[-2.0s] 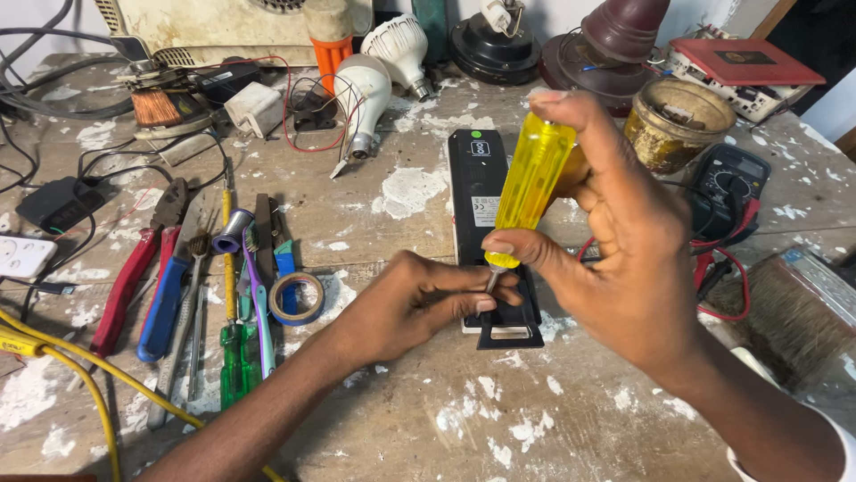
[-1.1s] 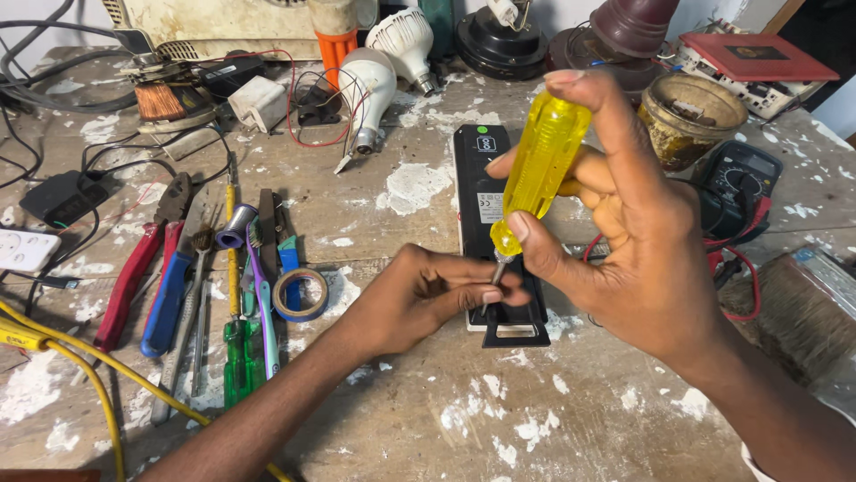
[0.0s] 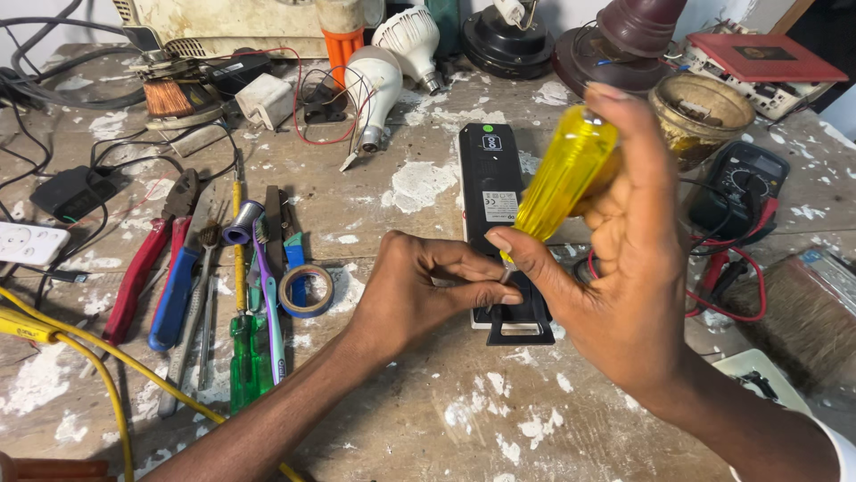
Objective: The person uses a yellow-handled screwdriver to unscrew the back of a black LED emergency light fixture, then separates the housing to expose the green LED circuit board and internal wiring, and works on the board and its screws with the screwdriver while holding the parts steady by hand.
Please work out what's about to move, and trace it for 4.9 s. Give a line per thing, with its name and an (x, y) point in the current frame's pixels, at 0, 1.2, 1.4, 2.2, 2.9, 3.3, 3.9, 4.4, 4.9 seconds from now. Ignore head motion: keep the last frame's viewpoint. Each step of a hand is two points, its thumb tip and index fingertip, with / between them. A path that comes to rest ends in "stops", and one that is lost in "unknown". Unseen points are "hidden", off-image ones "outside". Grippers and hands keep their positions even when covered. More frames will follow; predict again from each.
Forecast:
yellow-handled screwdriver: (548, 201) (543, 202) (557, 219) (556, 219) (473, 202) (474, 196) (507, 171) (444, 180) (438, 184)
left hand: (503, 297)/(497, 280) (497, 297)/(517, 279) (500, 302)/(502, 283) (502, 314)/(496, 298) (492, 293)/(473, 281) (485, 286)/(474, 270) (464, 243)/(477, 237) (492, 282)/(449, 264) (487, 287)/(447, 262)
right hand: (506, 234)/(616, 94) (498, 242)/(579, 88) (487, 259)/(608, 102) (489, 264)/(609, 115) (474, 249)/(528, 124) (466, 260)/(493, 179) (507, 262)/(530, 237) (484, 252)/(502, 220) (464, 260)/(486, 224)

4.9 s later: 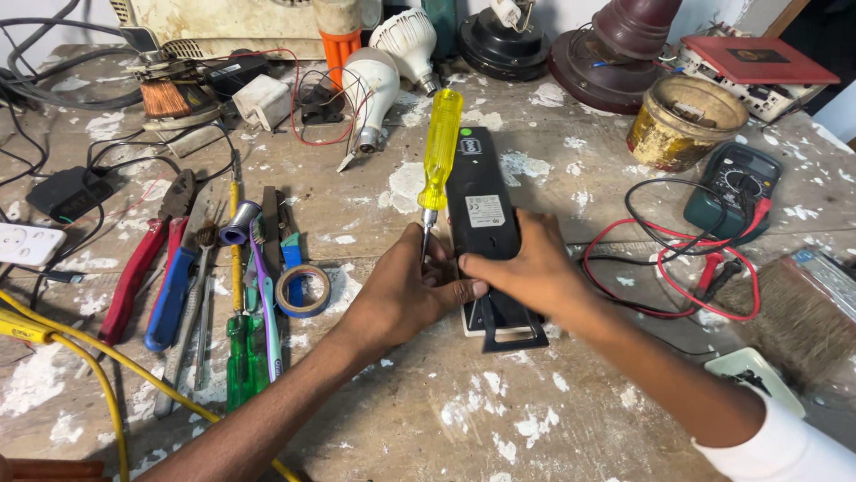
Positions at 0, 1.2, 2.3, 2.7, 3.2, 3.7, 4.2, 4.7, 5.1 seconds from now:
yellow-handled screwdriver: (435, 185) (423, 181) (386, 198) (386, 200) (386, 204) (385, 205) (385, 200) (360, 174) (362, 173)
black and white LED emergency light: (490, 230) (484, 238) (448, 237) (454, 234) (449, 234) (449, 234) (458, 227) (440, 210) (428, 218)
left hand: (483, 287)/(444, 262) (470, 299)/(431, 255) (435, 224)/(438, 265) (427, 222)/(453, 243) (444, 239)/(457, 247) (434, 239)/(448, 245) (436, 230)/(451, 243) (399, 218)/(416, 227) (399, 227)/(372, 256)
right hand: (461, 261)/(483, 224) (478, 280)/(497, 187) (473, 297)/(456, 212) (477, 279)/(462, 211) (472, 273)/(475, 225) (504, 300)/(503, 283) (519, 221)/(501, 206) (525, 327)/(517, 294) (519, 331)/(511, 316)

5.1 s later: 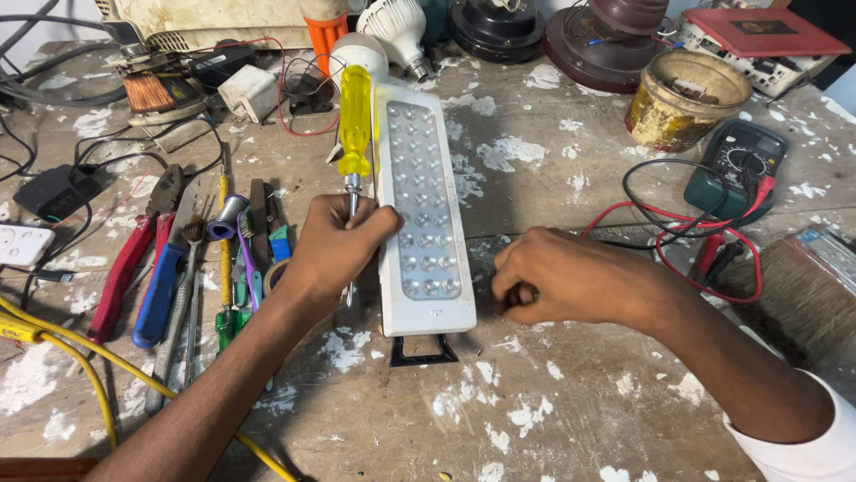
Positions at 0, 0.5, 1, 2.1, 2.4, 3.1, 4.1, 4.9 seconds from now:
yellow-handled screwdriver: (353, 163) (366, 169) (363, 167) (319, 138) (312, 131) (340, 189) (336, 195) (345, 196)
black and white LED emergency light: (421, 208) (423, 221) (419, 220) (380, 183) (378, 185) (382, 260) (376, 264) (384, 266)
small cream tray of screws: (757, 357) (757, 357) (757, 357) (757, 357) (757, 357) (757, 357) (696, 375) (697, 372)
left hand: (392, 218)/(366, 247) (400, 226)/(390, 245) (397, 225)/(380, 250) (333, 182)/(374, 178) (338, 196)/(370, 196) (347, 268)/(341, 274) (344, 267)/(339, 274) (355, 268)/(349, 276)
right hand: (517, 319)/(508, 305) (487, 362)/(484, 354) (482, 334)/(471, 326) (506, 284)/(514, 277) (549, 243)/(551, 235) (754, 359)/(764, 349) (665, 388)/(668, 365) (674, 424)/(666, 397)

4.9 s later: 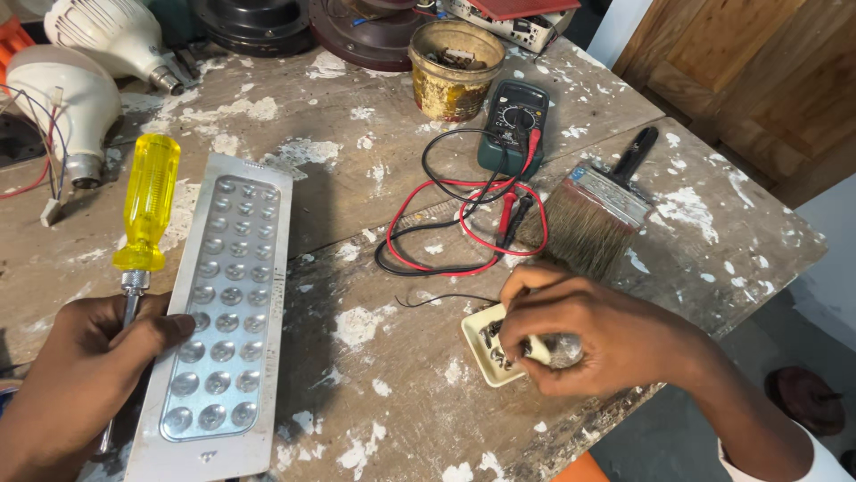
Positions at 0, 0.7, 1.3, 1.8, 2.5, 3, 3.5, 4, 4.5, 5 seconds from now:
yellow-handled screwdriver: (139, 252) (141, 253) (141, 253) (144, 251) (146, 251) (147, 252) (148, 251) (146, 250) (145, 240) (141, 226)
black and white LED emergency light: (223, 315) (221, 314) (220, 314) (223, 314) (225, 313) (225, 313) (225, 312) (225, 311) (241, 296) (245, 258)
small cream tray of screws: (503, 344) (508, 338) (509, 338) (510, 338) (510, 338) (510, 339) (510, 338) (511, 338) (493, 361) (493, 361)
left hand: (182, 331)/(180, 342) (184, 329)/(176, 343) (181, 331)/(179, 339) (182, 329)/(180, 340) (184, 329)/(181, 344) (183, 328)/(182, 342) (186, 327)/(185, 340) (186, 326)/(189, 337) (200, 320)/(195, 327) (242, 290)/(165, 343)
right hand: (528, 376)/(515, 355) (537, 376)/(523, 361) (542, 379)/(522, 362) (542, 349)/(531, 330) (545, 359)/(521, 339) (528, 375)/(523, 354) (531, 366)/(522, 346) (531, 342)/(518, 299) (418, 281)/(414, 224) (209, 350)/(255, 197)

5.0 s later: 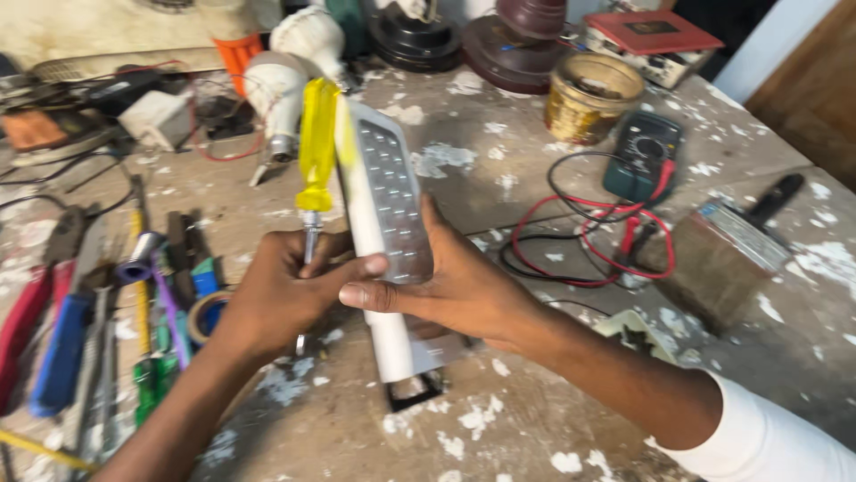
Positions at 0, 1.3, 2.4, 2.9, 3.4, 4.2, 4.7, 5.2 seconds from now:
yellow-handled screwdriver: (314, 194) (188, 154) (270, 156) (312, 151) (403, 188) (411, 188) (500, 200) (466, 278)
black and white LED emergency light: (388, 234) (412, 258) (450, 288) (457, 286) (448, 294) (448, 294) (446, 287) (443, 302)
left hand: (376, 261)/(311, 292) (289, 177)/(253, 237) (312, 211)/(305, 238) (330, 200)/(316, 233) (346, 231)/(344, 188) (336, 247)/(349, 204) (381, 300)/(351, 192) (380, 336)/(366, 238)
right hand: (358, 301)/(397, 186) (445, 281)/(388, 246) (424, 319)/(440, 275) (429, 316)/(439, 256) (415, 165)/(397, 171) (432, 156)/(413, 172) (492, 114)/(488, 134) (401, 222)/(417, 246)

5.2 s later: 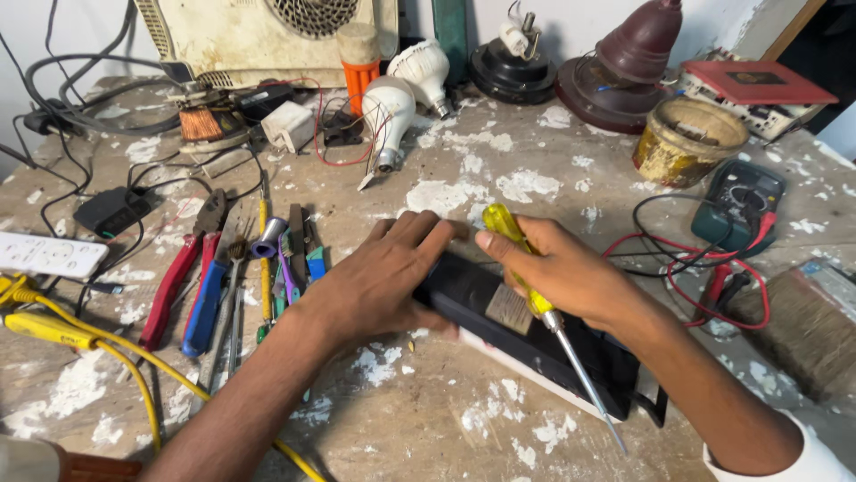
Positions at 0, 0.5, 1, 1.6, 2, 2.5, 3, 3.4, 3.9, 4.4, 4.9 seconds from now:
yellow-handled screwdriver: (538, 300) (581, 255) (554, 256) (518, 265) (526, 264) (578, 232) (577, 248) (575, 242) (524, 255) (561, 246) (580, 232)
black and white LED emergency light: (515, 319) (485, 300) (469, 231) (477, 261) (480, 264) (479, 266) (485, 258) (485, 258) (480, 253) stops
left hand: (448, 341)/(447, 248) (429, 341)/(409, 265) (464, 294)/(402, 279) (483, 301)/(422, 313) (473, 323)/(446, 309) (467, 401)/(505, 269) (502, 400)/(534, 297) (504, 393)/(530, 297) (485, 388)/(512, 304) (483, 387)/(520, 303) (483, 387)/(522, 306)
right hand: (483, 238)/(493, 263) (551, 172)/(557, 205) (533, 186)/(539, 210) (506, 198)/(502, 222) (498, 195)/(490, 215) (610, 149)/(567, 168) (629, 200)/(574, 186) (599, 211)/(558, 196) (496, 248)/(499, 239) (529, 217)/(530, 237) (545, 221)/(557, 251)

